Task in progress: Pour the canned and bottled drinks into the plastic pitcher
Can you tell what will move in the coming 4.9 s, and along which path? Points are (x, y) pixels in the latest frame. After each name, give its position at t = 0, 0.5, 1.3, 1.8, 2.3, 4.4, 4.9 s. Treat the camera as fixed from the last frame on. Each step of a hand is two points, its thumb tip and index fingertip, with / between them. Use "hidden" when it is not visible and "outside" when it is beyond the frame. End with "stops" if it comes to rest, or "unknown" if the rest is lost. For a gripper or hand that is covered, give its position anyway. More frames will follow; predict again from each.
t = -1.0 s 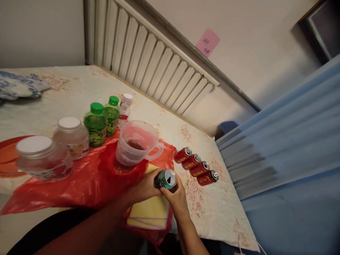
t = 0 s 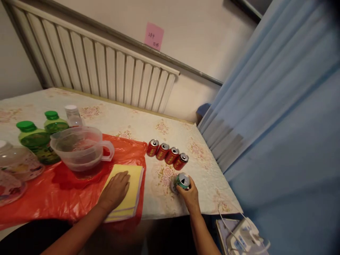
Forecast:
green drink can: (181, 183) (191, 174) (190, 170) (190, 170) (189, 172) stops
clear bottle with pink fruit label: (10, 188) (10, 188) (10, 188) (10, 188) (10, 188) (30, 196) (112, 212)
white bottle cap: outside outside outside outside outside outside (109, 190)
left hand: (128, 183)/(130, 177) (126, 183)/(129, 176) (126, 183)/(129, 176) (126, 183)/(129, 176) (123, 187)/(129, 179) (22, 209)/outside (97, 239)/(100, 204)
right hand: (178, 185)/(185, 174) (188, 174)/(194, 167) (186, 174)/(193, 167) (185, 174)/(192, 168) (185, 176)/(193, 171) unknown

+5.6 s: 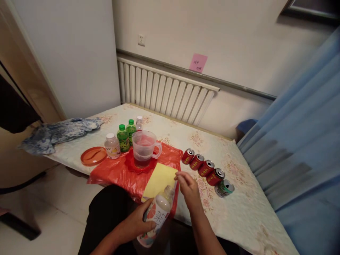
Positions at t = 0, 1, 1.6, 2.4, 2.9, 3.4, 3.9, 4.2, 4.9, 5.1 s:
clear plastic pitcher: (144, 147) (144, 147) (144, 144) (182, 171) (203, 190) (211, 200) (208, 203) (207, 203) stops
clear bottle with pink fruit label: (156, 216) (139, 204) (137, 203) (152, 198) (161, 195) (165, 197) (167, 200) stops
white bottle cap: (177, 175) (168, 170) stops
left hand: (153, 225)/(161, 199) (135, 208)/(139, 187) (131, 211)/(134, 188) unknown
right hand: (179, 177)/(175, 174) (158, 147)/(157, 149) (154, 139)/(157, 146) (200, 158)/(203, 168) (224, 180)/(234, 191) (234, 191)/(245, 200) (228, 192)/(243, 203) (225, 192)/(240, 202) (220, 192)/(236, 201) (220, 192)/(236, 200)

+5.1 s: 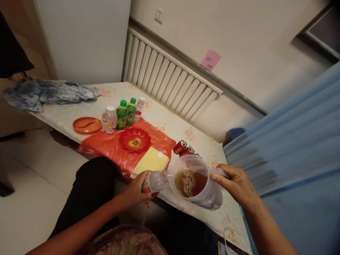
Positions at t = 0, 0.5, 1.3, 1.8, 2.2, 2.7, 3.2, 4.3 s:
clear bottle with pink fruit label: (155, 182) (156, 183) (156, 184) (155, 184) (155, 184) (154, 184) (154, 184) (138, 178)
left hand: (150, 194)/(154, 173) (151, 194)/(155, 174) (151, 194)/(154, 175) (151, 194)/(153, 175) (151, 195)/(153, 175) (151, 194)/(153, 175) (152, 194)/(152, 175) (132, 189)/(138, 170)
right hand: (209, 174)/(220, 183) (209, 174)/(221, 183) (208, 174)/(219, 183) (207, 174)/(220, 183) (206, 174)/(218, 183) (205, 174)/(214, 181) (203, 173)/(212, 180) unknown

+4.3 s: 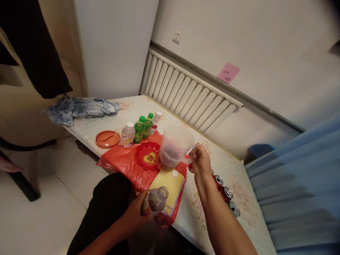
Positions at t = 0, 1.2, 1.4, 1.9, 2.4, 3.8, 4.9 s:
clear bottle with pink fruit label: (155, 202) (154, 198) (155, 198) (168, 202) (174, 209) (204, 191) (197, 174)
white bottle cap: (175, 173) (175, 173) (175, 175) (187, 191) (197, 204) (215, 183) (204, 166)
left hand: (149, 216)/(155, 193) (152, 211)/(156, 189) (152, 211)/(157, 190) (164, 218)/(168, 194) (171, 226)/(177, 200) (176, 186)/(176, 177) (170, 181)/(171, 175)

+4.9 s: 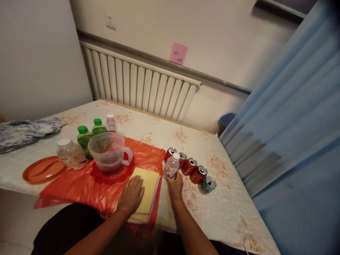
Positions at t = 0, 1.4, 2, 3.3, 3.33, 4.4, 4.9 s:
left hand: (142, 187)/(143, 180) (142, 188)/(143, 181) (142, 188)/(143, 181) (141, 188)/(143, 182) (141, 189)/(143, 182) (117, 200)/(121, 198) (79, 162)/(52, 156)
right hand: (168, 175)/(175, 170) (164, 171)/(171, 167) (164, 171)/(172, 167) (164, 171)/(172, 168) (164, 171)/(172, 168) (166, 191)/(166, 187) (166, 191)/(165, 188)

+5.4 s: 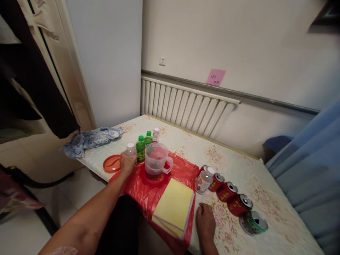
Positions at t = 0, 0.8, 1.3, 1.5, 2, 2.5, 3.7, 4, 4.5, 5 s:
clear bottle with yellow fruit label: (131, 154) (134, 177) (155, 199) (163, 205) (172, 212) (173, 213) (174, 224) (172, 228) (159, 227) (149, 218)
white bottle cap: (130, 146) (125, 159) (148, 173) (158, 178) (170, 181) (171, 182) (188, 211) (188, 217) (183, 196) (176, 193)
left hand: (136, 156)/(128, 153) (136, 176)/(133, 169) (155, 195)/(155, 184) (165, 203)/(164, 188) (177, 219)/(173, 200) (178, 218)/(173, 200) (170, 243)/(173, 216) (168, 246)/(172, 224) (157, 241)/(162, 214) (147, 229)/(152, 202)
right hand: (201, 207)/(199, 205) (201, 209)/(200, 205) (201, 206)/(200, 201) (178, 218)/(181, 198) (170, 232)/(172, 209) (171, 233)/(172, 212) (184, 213)/(184, 213) (183, 218)/(180, 214) (182, 200)/(179, 189) (172, 164)/(172, 164)

